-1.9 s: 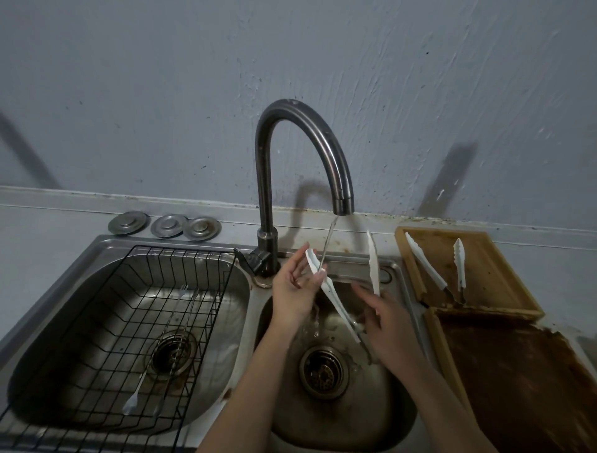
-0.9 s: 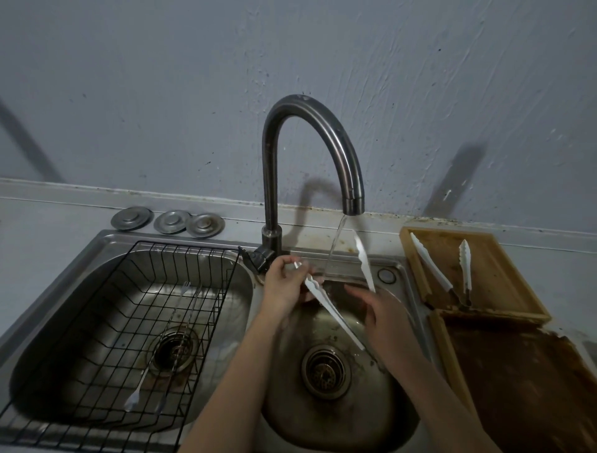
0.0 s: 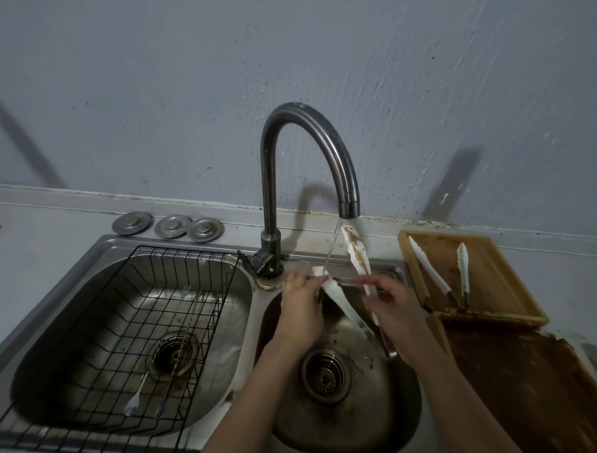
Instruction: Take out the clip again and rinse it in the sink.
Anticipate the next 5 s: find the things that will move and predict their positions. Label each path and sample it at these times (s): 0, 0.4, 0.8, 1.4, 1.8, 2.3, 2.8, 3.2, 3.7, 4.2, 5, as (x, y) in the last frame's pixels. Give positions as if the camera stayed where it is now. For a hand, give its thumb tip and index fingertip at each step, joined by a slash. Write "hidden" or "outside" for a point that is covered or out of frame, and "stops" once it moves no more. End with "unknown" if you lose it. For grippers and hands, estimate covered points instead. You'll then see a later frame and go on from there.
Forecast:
white kitchen tongs: (358, 294) (337, 279) (327, 282) (322, 294) (309, 304) (298, 311) (299, 301) (320, 301) (344, 302) (350, 308) (337, 309)
left hand: (315, 300)/(327, 271) (341, 324)/(337, 306) (296, 317)/(304, 320) (287, 324)/(294, 328) (270, 322)/(280, 325) (254, 324)/(263, 331) (249, 314)/(257, 324) (303, 316)/(304, 316) (279, 277)/(274, 269) (323, 297)/(321, 285) (300, 263)/(323, 271)
right hand: (363, 299)/(353, 281) (322, 289)/(329, 269) (325, 277)/(319, 281) (309, 297)/(311, 292) (311, 294)/(314, 292) (334, 281)/(339, 281) (351, 273)/(343, 269) (315, 287)/(349, 274) (324, 303)/(322, 314) (339, 303)/(316, 330) (341, 293)/(339, 327)

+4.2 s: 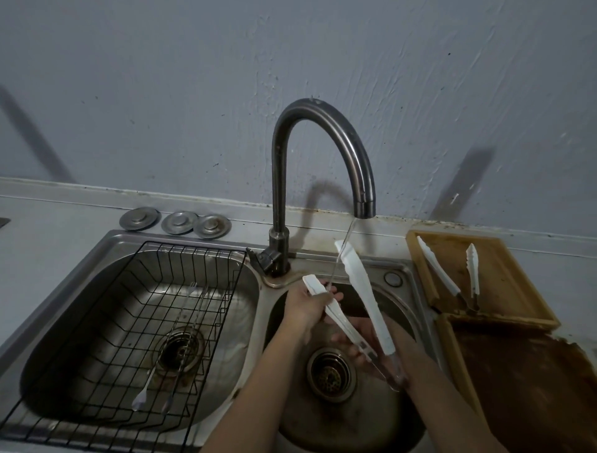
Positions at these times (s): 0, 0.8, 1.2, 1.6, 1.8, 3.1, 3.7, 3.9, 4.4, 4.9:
white kitchen tongs: (359, 308) (346, 309) (363, 299) (359, 302) (362, 309) (345, 299) (325, 276) (328, 278) (327, 293) (319, 287)
left hand: (332, 296)/(330, 284) (309, 262)/(332, 270) (351, 270)/(364, 266) (328, 256)/(342, 259) (338, 280)/(348, 276) (317, 269)/(333, 278) (315, 286)/(333, 284) (318, 289)/(336, 291) (306, 295)/(323, 291) (287, 266)/(293, 269)
right hand: (348, 303)/(325, 329) (351, 293)/(349, 328) (372, 279)/(356, 307) (367, 286)/(359, 326) (369, 293)/(364, 334) (348, 282)/(336, 286) (317, 241)/(320, 238) (319, 243)/(326, 243) (321, 276)/(336, 260) (324, 294)/(326, 317)

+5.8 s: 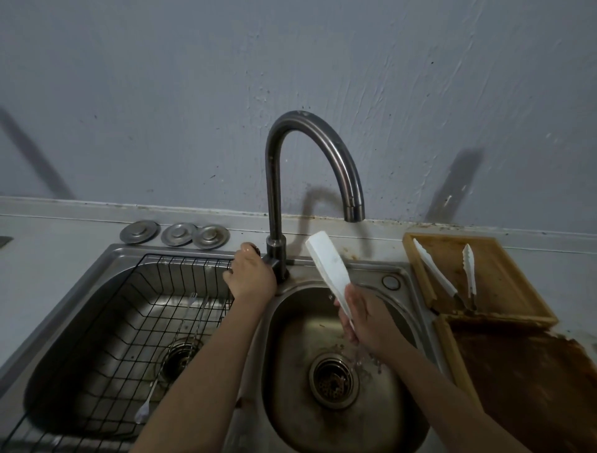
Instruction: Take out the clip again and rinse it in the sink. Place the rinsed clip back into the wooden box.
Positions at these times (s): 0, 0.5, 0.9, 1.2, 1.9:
white kitchen tongs: (338, 280) (324, 322) (332, 375) (353, 360) (467, 263)
left hand: (259, 261)/(254, 256) (262, 263)/(251, 255) (265, 268)/(251, 255) (289, 280)/(246, 268) (422, 291)/(435, 283)
right hand: (345, 285)/(335, 307) (324, 326)/(341, 330) (332, 362)/(351, 355) (350, 368)/(365, 351) (461, 270)/(485, 259)

